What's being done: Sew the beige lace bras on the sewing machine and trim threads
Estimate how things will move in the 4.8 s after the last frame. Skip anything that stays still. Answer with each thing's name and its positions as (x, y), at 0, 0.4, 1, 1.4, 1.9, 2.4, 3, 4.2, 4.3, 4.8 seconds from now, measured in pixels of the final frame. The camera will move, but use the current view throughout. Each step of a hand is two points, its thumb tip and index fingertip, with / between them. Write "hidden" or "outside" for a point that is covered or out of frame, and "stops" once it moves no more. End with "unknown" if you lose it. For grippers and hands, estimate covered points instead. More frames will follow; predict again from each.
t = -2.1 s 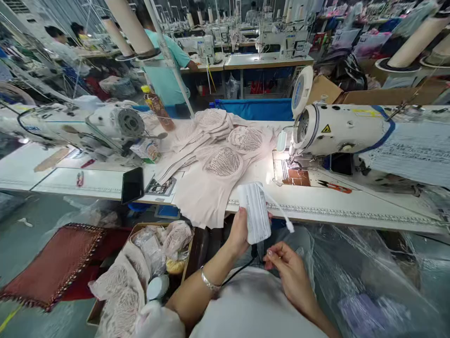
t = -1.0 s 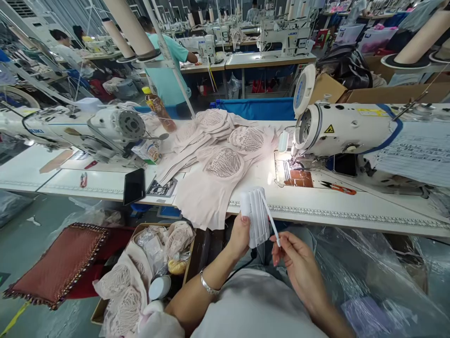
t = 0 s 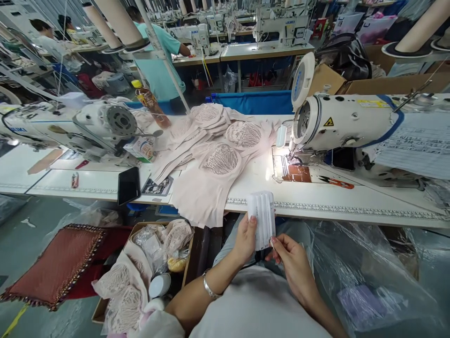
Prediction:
left hand: (256, 214)/(268, 211) (257, 215)/(264, 211) (262, 215)/(261, 212) (260, 214)/(260, 211) (266, 215)/(258, 211) (269, 227)/(257, 212) (272, 235)/(257, 210) stops
right hand: (271, 235)/(273, 249) (268, 234)/(274, 250) (269, 238)/(272, 252) (268, 238)/(275, 245) (265, 242)/(264, 236) (266, 243)/(264, 236) (270, 239)/(266, 232) (267, 244)/(267, 234) (267, 244)/(267, 234) (271, 244)/(269, 231)

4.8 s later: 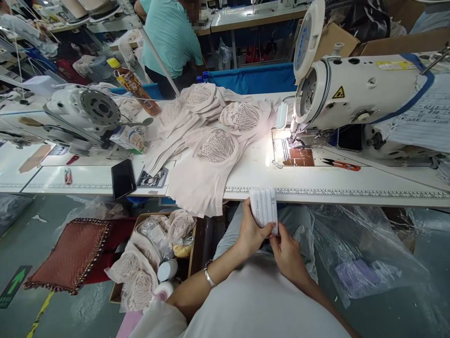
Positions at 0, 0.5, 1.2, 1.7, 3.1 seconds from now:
left hand: (270, 223)/(253, 199) (270, 223)/(253, 200) (268, 216)/(252, 203) (266, 215)/(251, 203) (271, 215)/(258, 203)
right hand: (271, 232)/(269, 218) (269, 229)/(267, 220) (275, 231)/(270, 230) (275, 237)/(264, 232) (268, 231)/(267, 222)

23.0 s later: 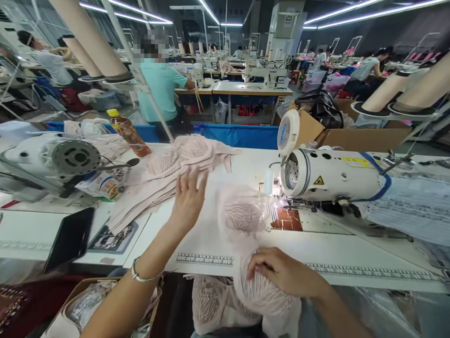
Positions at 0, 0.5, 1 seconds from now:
beige lace bra: (252, 252) (250, 254) (251, 238)
orange and black thread snips: (266, 268) (251, 278) (275, 249)
left hand: (202, 192)/(213, 180) (276, 226)/(282, 219) (239, 226)/(232, 242)
right hand: (252, 267)/(247, 283) (240, 283)/(239, 296) (263, 240)/(259, 251)

